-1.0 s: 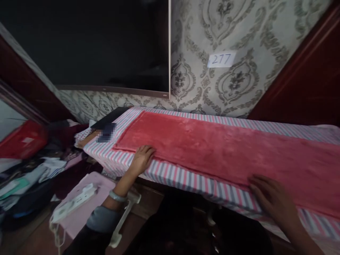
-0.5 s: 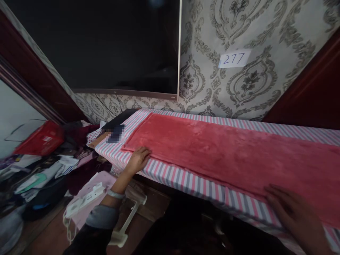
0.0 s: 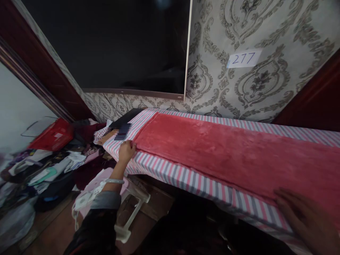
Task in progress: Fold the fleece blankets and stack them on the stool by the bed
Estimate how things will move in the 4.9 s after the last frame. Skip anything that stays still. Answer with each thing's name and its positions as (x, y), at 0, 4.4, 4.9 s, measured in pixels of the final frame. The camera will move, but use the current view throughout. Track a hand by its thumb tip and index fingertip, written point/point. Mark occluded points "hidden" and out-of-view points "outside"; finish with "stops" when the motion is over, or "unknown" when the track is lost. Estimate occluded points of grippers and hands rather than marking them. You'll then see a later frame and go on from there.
pink fleece blanket: (247, 159) (239, 166) (237, 161)
left hand: (134, 144)/(131, 142) (153, 115)/(149, 116) (148, 120)/(145, 121)

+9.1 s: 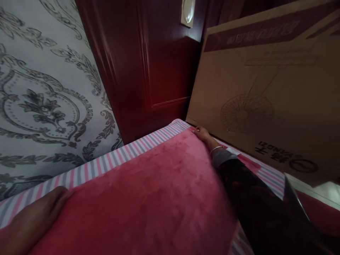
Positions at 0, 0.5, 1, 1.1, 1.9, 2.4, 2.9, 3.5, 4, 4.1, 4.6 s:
pink fleece blanket: (122, 209) (112, 214) (107, 227) (103, 224) (109, 219) (102, 232) (98, 239) (103, 236) (103, 231) (104, 228) (65, 253)
right hand: (192, 131)/(194, 130) (211, 142)/(213, 144) (235, 155)/(236, 153) (237, 156)/(236, 154) (244, 153)/(242, 154) (246, 153)/(243, 154) (245, 155)/(242, 155) (245, 157)/(238, 148) (243, 150)/(238, 151) (237, 151)/(231, 147) (226, 159)/(221, 149)

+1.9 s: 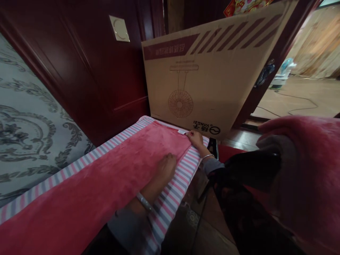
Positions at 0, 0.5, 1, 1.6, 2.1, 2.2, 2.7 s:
pink fleece blanket: (85, 197) (80, 204) (79, 209) (82, 205) (81, 203) (82, 203) (57, 223)
left hand: (171, 165)/(175, 163) (168, 164)/(166, 155) (150, 172)/(146, 161) (150, 172)/(146, 161) (149, 172)/(146, 161) (149, 172)/(147, 161) (152, 175)/(149, 163)
right hand: (187, 133)/(187, 135) (189, 133)/(189, 135) (188, 135)/(188, 135) (186, 136)/(183, 131) (184, 132)/(183, 133) (180, 134)/(179, 132) (176, 141)/(175, 135)

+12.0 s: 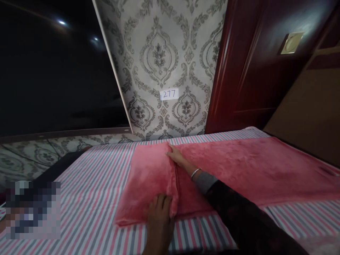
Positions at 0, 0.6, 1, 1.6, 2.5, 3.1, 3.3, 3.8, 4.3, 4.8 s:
pink fleece blanket: (212, 174) (218, 171) (218, 171) (221, 177) (221, 177) (213, 171) (214, 172) (218, 173) stops
left hand: (166, 211)/(171, 197) (184, 209)/(189, 193) (187, 210)/(191, 194) (171, 204)/(169, 185) (153, 195)/(150, 180) (146, 165)/(148, 161) (153, 151)/(151, 146) (158, 152)/(155, 147) (154, 151)/(150, 147) (156, 149)/(152, 143)

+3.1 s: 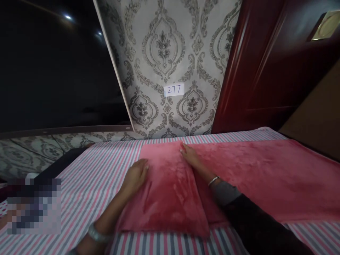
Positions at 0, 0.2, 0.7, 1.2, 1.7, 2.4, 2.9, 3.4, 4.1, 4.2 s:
left hand: (147, 167)/(149, 162) (155, 151)/(153, 145) (160, 152)/(157, 146) (157, 150)/(153, 146) (158, 149)/(154, 142) (157, 156)/(153, 150) (167, 170)/(165, 161) (149, 177)/(149, 166) (162, 219)/(161, 203) (162, 219)/(161, 203)
right hand: (180, 151)/(180, 144) (181, 150)/(179, 143) (168, 149)/(171, 140) (168, 154)/(173, 146) (172, 153)/(172, 146) (172, 153)/(172, 147) (172, 164)/(171, 155) (172, 172)/(171, 161) (207, 223)/(199, 200) (206, 223)/(197, 200)

